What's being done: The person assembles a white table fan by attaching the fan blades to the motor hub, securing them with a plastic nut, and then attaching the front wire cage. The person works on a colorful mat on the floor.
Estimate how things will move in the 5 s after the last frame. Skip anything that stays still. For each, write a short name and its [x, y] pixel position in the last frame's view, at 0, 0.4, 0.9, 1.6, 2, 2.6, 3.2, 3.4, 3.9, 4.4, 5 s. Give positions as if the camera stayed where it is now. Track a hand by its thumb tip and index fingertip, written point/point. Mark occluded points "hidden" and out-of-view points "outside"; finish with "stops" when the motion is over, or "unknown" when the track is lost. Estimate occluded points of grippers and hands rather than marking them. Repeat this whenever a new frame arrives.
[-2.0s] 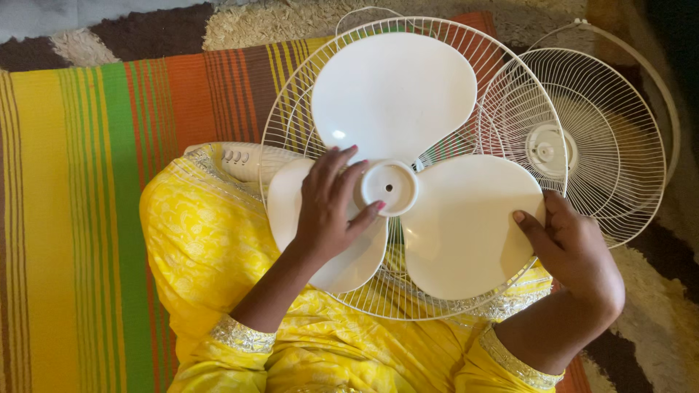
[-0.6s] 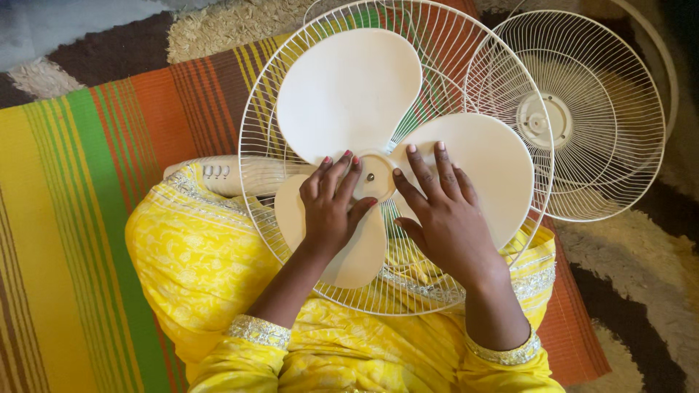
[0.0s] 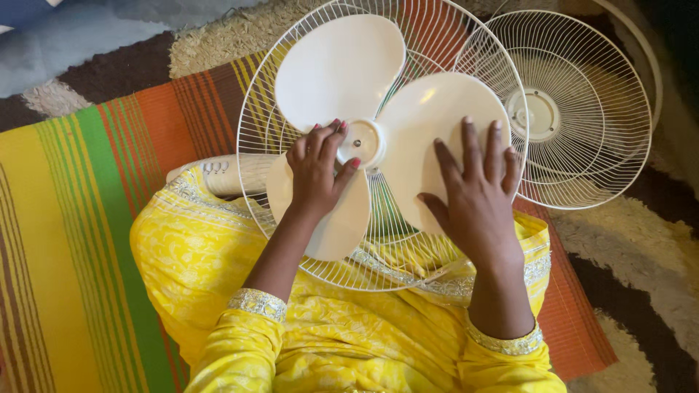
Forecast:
white three-blade fan propeller: [358, 144] [352, 111] [345, 72] [344, 64] [346, 61] [343, 56] [302, 32] [295, 46] [312, 53] [319, 48] [322, 56]
white fan body with rear wire cage: [369, 151] [366, 139] [358, 111] [361, 100] [364, 96] [364, 93] [375, 89] [376, 91] [375, 90] [379, 89] [347, 100]
left hand: [358, 160]/[343, 128] [362, 137]/[340, 101] [348, 79]/[329, 71] [344, 65]/[316, 62] [344, 71]/[312, 62] [340, 65]/[320, 37] [310, 22]/[288, 23] [306, 33]/[293, 38] [314, 24]/[293, 44] [323, 10]/[293, 55] [325, 59]/[303, 62]
right hand: [420, 194]/[438, 142] [448, 165]/[468, 132] [409, 160]/[428, 122] [399, 140]/[420, 97] [394, 146]/[420, 99] [395, 149]/[417, 105] [394, 150]/[417, 106] [395, 150]/[419, 105] [394, 151]/[417, 108] [391, 152]/[416, 107] [396, 174]/[420, 131]

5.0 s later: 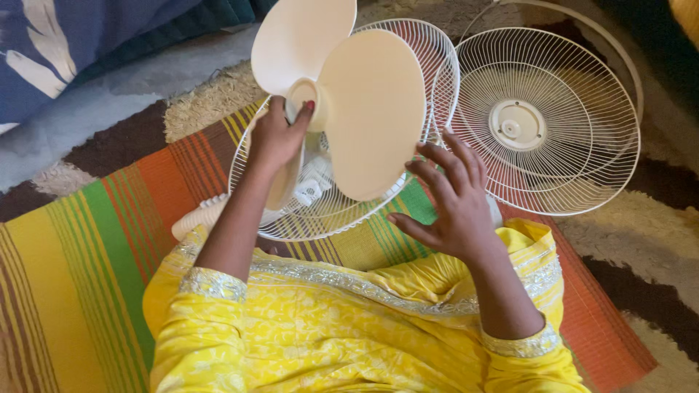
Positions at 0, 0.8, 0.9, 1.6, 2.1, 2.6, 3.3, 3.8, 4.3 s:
white three-blade fan propeller: [306, 104] [349, 164] [357, 171] [374, 194] [383, 182] [406, 135] [410, 89] [432, 76] [439, 79]
white fan body with rear wire cage: [333, 147] [347, 173] [347, 173] [347, 173] [347, 173] [359, 159] [348, 136] stops
left hand: [309, 107]/[289, 112] [368, 223]/[323, 152] [373, 236]/[329, 158] [373, 241]/[342, 171] [252, 144]/[225, 116] [264, 134]/[259, 114] [266, 102]/[247, 82] [290, 118]/[280, 89] [292, 114]/[288, 98]
right hand: [394, 209]/[410, 165] [357, 191]/[344, 130] [372, 203]/[360, 141] [378, 219]/[385, 164] [380, 210]/[392, 153] [408, 167]/[412, 114] [408, 113]/[423, 84] [429, 90]/[439, 68] [443, 100]/[448, 70]

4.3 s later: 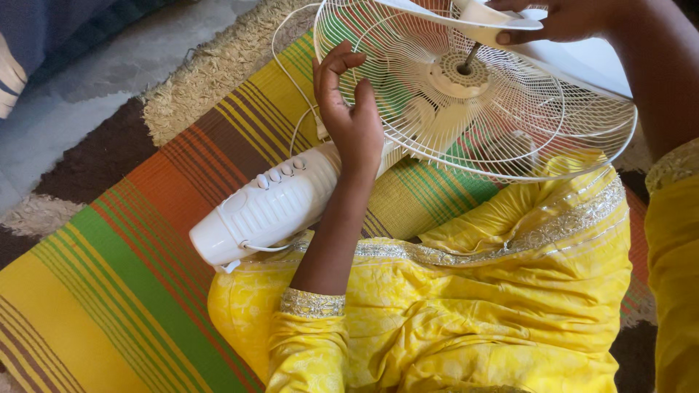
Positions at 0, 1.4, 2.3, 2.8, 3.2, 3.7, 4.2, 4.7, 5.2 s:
white three-blade fan propeller: [491, 22] [483, 65] [472, 32] [471, 34] [470, 38] [472, 52] [461, 85] [430, 94] [417, 54]
white fan body with rear wire cage: [450, 87] [465, 85] [442, 74] [441, 70] [445, 70] [457, 76] [448, 99] [435, 102] [422, 89]
left hand: [364, 83]/[363, 63] [380, 87]/[367, 70] [434, 91]/[422, 52] [432, 90]/[420, 46] [430, 101]/[424, 102] [386, 135]/[387, 136] [337, 129]/[324, 83] [460, 165]/[419, 81] [409, 107]/[392, 54]
right hand: [500, 44]/[499, 10] [474, 106]/[491, 60] [482, 60]/[475, 20] [484, 52]/[475, 20] [469, 57]/[489, 35] [492, 57]/[486, 36] [471, 115]/[452, 68] [430, 123]/[424, 73] [480, 121]/[445, 48]

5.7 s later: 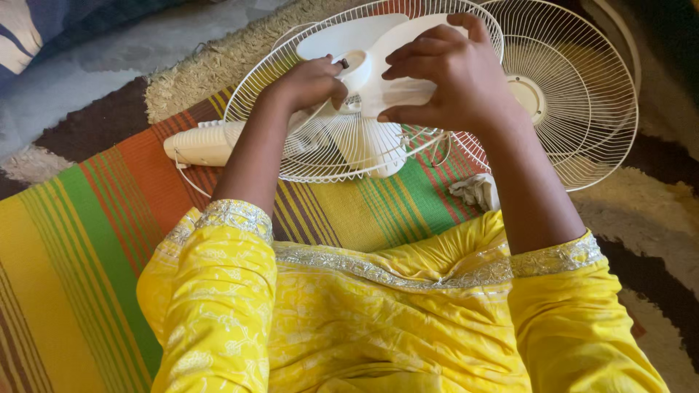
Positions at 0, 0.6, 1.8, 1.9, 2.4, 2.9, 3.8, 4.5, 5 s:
white three-blade fan propeller: [353, 70] [355, 61] [353, 59] [353, 61] [349, 63] [347, 61] [361, 88] [369, 140] [391, 150]
white fan body with rear wire cage: [349, 111] [350, 99] [348, 91] [348, 92] [349, 93] [349, 92] [361, 120] [372, 153] [383, 160]
left hand: [337, 99]/[342, 91] [342, 74]/[331, 56] [348, 63]/[358, 45] [348, 63]/[357, 47] [349, 67]/[357, 56] [351, 63]/[356, 51] [370, 82]/[360, 81] [402, 120]/[385, 137] [420, 137]/[410, 142]
right hand: [391, 115]/[397, 77] [382, 83]/[405, 56] [387, 87]/[390, 56] [386, 85]/[391, 58] [383, 79]/[390, 61] [391, 45]/[392, 38] [413, 148]/[423, 149] [473, 218]/[477, 213] [513, 102]/[522, 88]

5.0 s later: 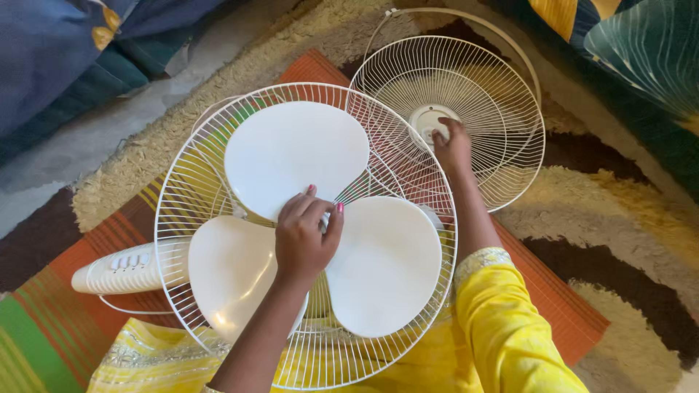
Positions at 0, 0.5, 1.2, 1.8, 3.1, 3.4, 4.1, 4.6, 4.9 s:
white three-blade fan propeller: [311, 224] [295, 228] [297, 248] [304, 246] [305, 250] stops
white plastic blade nut: [431, 135] [448, 130] [318, 256] [286, 260] [295, 263] stops
left hand: [337, 205]/[330, 211] [271, 213]/[295, 193] [256, 241]/[279, 221] [277, 244]/[283, 230] [304, 269]/[299, 250] [304, 274]/[305, 243] [312, 277]/[298, 244] [307, 275]/[299, 243] [311, 273]/[299, 253]
right hand: [435, 129]/[440, 115] [442, 134]/[464, 123] [342, 263]/[351, 224] [309, 269]/[306, 239] [313, 271]/[319, 253] [313, 274]/[315, 241] [318, 275]/[327, 256] [316, 273]/[322, 259] [316, 272]/[325, 263]

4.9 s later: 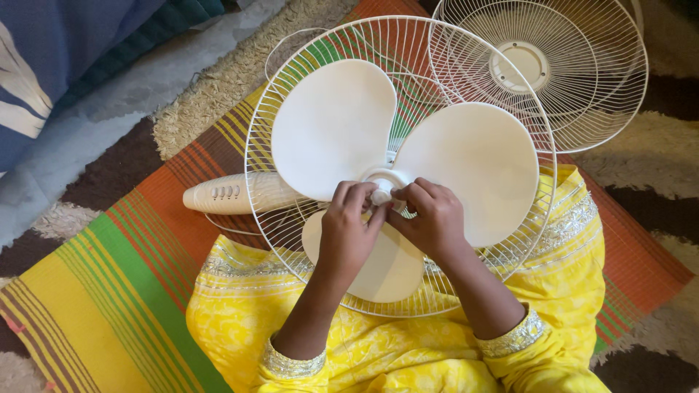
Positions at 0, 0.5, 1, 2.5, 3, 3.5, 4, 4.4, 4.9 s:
left hand: [387, 206]/[376, 187] [380, 206]/[382, 180] [385, 208]/[382, 185] [379, 211]/[386, 181] [385, 216]/[380, 185] [404, 219]/[399, 188] [384, 205]/[375, 181] [388, 208]/[386, 186] [369, 203]/[372, 178]
right hand: [389, 208]/[399, 198] [388, 207]/[395, 187] [393, 209]/[398, 187] [396, 208]/[401, 189] [396, 209]/[399, 192] [403, 212]/[405, 204] stops

